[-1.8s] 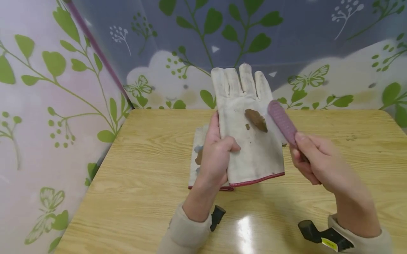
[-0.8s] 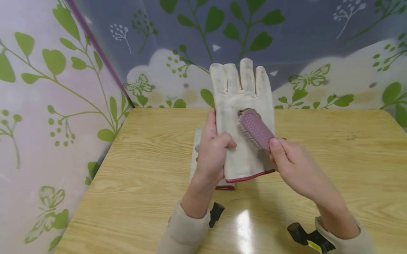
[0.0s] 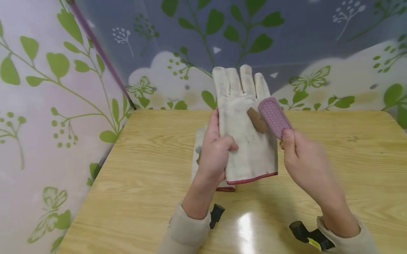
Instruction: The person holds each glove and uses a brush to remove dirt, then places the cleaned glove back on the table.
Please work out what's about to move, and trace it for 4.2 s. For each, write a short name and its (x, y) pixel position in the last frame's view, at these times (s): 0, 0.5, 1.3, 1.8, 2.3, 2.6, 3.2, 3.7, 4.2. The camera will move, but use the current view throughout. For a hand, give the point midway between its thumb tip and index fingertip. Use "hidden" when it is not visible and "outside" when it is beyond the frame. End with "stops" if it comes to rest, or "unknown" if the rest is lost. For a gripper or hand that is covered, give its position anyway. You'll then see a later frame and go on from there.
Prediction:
plain white work glove with red cuff trim: (247, 127) (240, 127) (261, 124) (293, 129) (327, 140) (320, 150) (322, 156) (314, 149) (297, 155)
purple scrub brush: (276, 119) (279, 118) (269, 124) (297, 112) (294, 117) (294, 125) (308, 137) stops
brown clay dirt lump: (256, 120) (255, 122) (263, 121) (268, 121) (284, 123) (284, 131) (299, 142) (298, 157) (298, 157)
left hand: (228, 123) (228, 123) (233, 124) (239, 127) (248, 131) (255, 134) (275, 138) (261, 135) (247, 137)
right hand: (276, 143) (279, 144) (281, 142) (296, 134) (298, 135) (297, 139) (311, 148) (312, 149) (313, 145)

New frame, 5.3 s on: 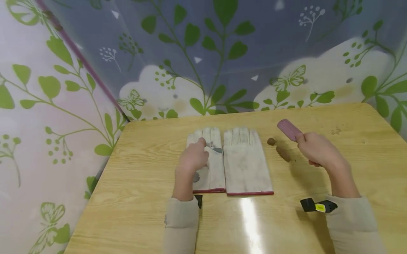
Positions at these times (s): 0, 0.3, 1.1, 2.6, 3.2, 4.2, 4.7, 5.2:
white work glove with blue palm patch: (209, 164) (209, 164) (203, 160) (237, 137) stops
purple scrub brush: (290, 131) (287, 130) (286, 132) (271, 119) (242, 135) (244, 136) (244, 135) (251, 127)
brown clay dirt lump: (196, 162) (196, 162) (198, 156) (224, 128) (228, 127) (229, 125) (228, 127) (234, 130)
left hand: (206, 149) (188, 160) (187, 156) (219, 134) (227, 133) (225, 133) stops
right hand: (293, 139) (290, 139) (289, 140) (275, 139) (251, 153) (250, 152) (251, 150) (252, 146)

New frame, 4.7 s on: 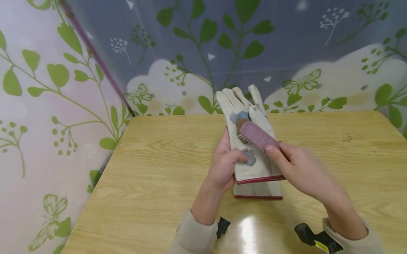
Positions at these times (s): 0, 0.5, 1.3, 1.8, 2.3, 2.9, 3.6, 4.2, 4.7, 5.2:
white work glove with blue palm patch: (251, 138) (250, 139) (250, 136) (251, 137) (251, 138) (250, 138) (247, 134) (247, 131) (251, 130) (251, 132)
purple scrub brush: (259, 137) (267, 129) (265, 129) (261, 128) (259, 130) (263, 126) stops
brown clay dirt lump: (240, 128) (246, 131) (245, 129) (244, 129) (244, 131) (247, 128) (240, 119) hidden hidden hidden

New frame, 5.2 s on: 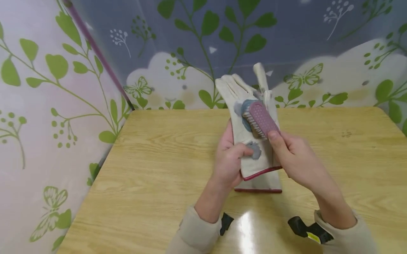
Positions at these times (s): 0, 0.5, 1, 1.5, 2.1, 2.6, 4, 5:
white work glove with blue palm patch: (253, 126) (251, 127) (247, 129) (253, 132) (253, 131) (248, 133) (254, 135) (257, 135)
purple scrub brush: (262, 121) (266, 119) (255, 125) (266, 119) (263, 122) (255, 131) (274, 122) (272, 123)
brown clay dirt lump: hidden (255, 128) hidden hidden (251, 127) hidden (256, 128) (279, 129)
right hand: (273, 143) (273, 143) (262, 145) (269, 139) (267, 138) (263, 147) (276, 140) (275, 140)

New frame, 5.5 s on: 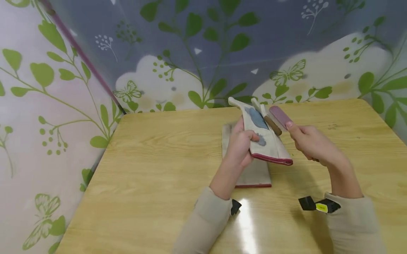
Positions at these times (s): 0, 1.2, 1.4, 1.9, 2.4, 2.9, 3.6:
white work glove with blue palm patch: (262, 134) (245, 120) (248, 112) (258, 114) (274, 95) (268, 92) (242, 102)
purple scrub brush: (281, 119) (301, 117) (302, 100) (308, 87) (327, 82) (326, 90) (312, 96)
brown clay dirt lump: (273, 126) (285, 137) (285, 137) hidden hidden hidden hidden
left hand: (252, 123) (233, 114) (233, 113) (243, 116) (247, 113) (259, 118) (239, 119)
right hand: (287, 136) (297, 130) (293, 118) (286, 116) (291, 115) (285, 120) (274, 125)

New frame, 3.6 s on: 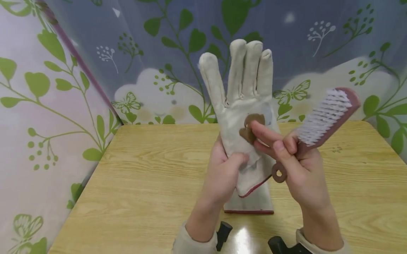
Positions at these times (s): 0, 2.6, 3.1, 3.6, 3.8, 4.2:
white work glove with blue palm patch: (247, 121) (232, 133) (231, 133) (229, 131) (231, 134) (225, 132)
purple scrub brush: (326, 120) (237, 132) (236, 131) (236, 129) (255, 118) (237, 131)
left hand: (244, 139) (225, 139) stops
right hand: (282, 149) (254, 139) unknown

